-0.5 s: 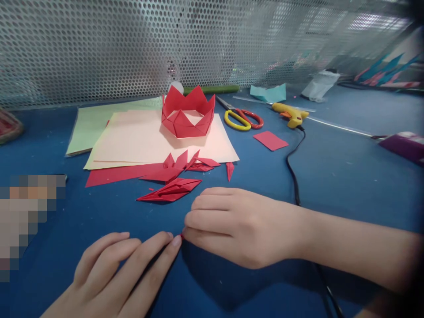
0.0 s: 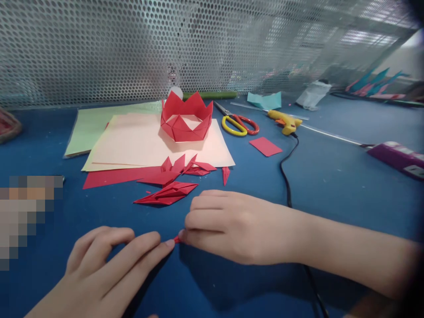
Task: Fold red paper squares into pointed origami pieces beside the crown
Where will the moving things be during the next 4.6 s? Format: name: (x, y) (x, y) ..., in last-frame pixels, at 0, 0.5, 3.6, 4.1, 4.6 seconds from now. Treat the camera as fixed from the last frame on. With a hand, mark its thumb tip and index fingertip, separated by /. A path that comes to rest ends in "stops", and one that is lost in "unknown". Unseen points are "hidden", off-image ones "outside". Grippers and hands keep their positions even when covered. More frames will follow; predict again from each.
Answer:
small folded red origami piece: (178, 238) (193, 235) hidden hidden hidden
red paper square: (265, 147) (265, 147) (164, 232) (159, 228) (159, 224)
right hand: (192, 237)/(197, 245) (203, 233)/(202, 240) unknown

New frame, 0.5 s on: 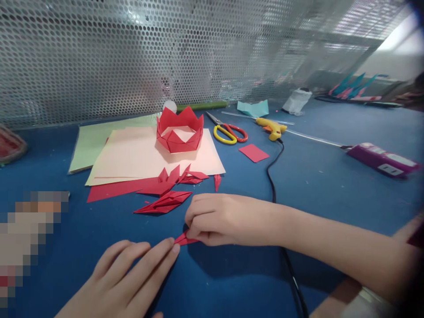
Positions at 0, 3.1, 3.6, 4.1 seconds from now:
red paper square: (254, 153) (158, 238) (156, 235) (154, 231)
right hand: (193, 237)/(193, 243) outside/(122, 206) (156, 229)/(148, 212) (159, 229)/(143, 234)

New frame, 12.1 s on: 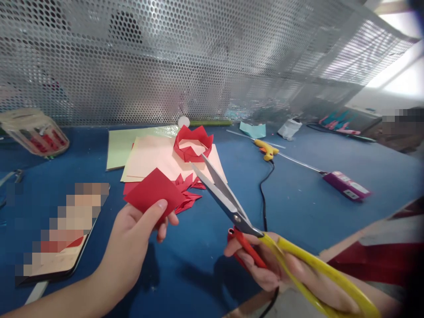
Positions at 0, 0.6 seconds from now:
left hand: (165, 197)/(167, 195) (166, 198)/(169, 209)

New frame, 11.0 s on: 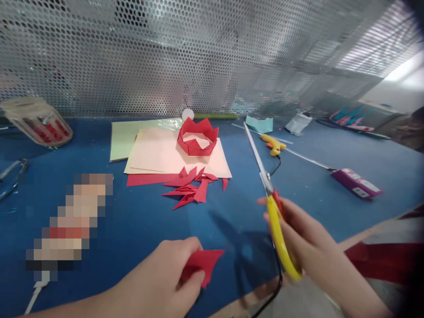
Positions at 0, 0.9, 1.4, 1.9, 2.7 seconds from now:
red paper square: (203, 265) (185, 216) hidden hidden (190, 211)
scissors with red and yellow handles: (272, 203) (249, 162) stops
red paper offcut strip: (201, 190) (203, 192) (214, 177) (229, 168) (256, 153)
left hand: (203, 268)/(202, 275) (183, 224)/(176, 210) unknown
right hand: (262, 213)/(255, 208) (208, 191)/(207, 191) (217, 179)/(215, 173) unknown

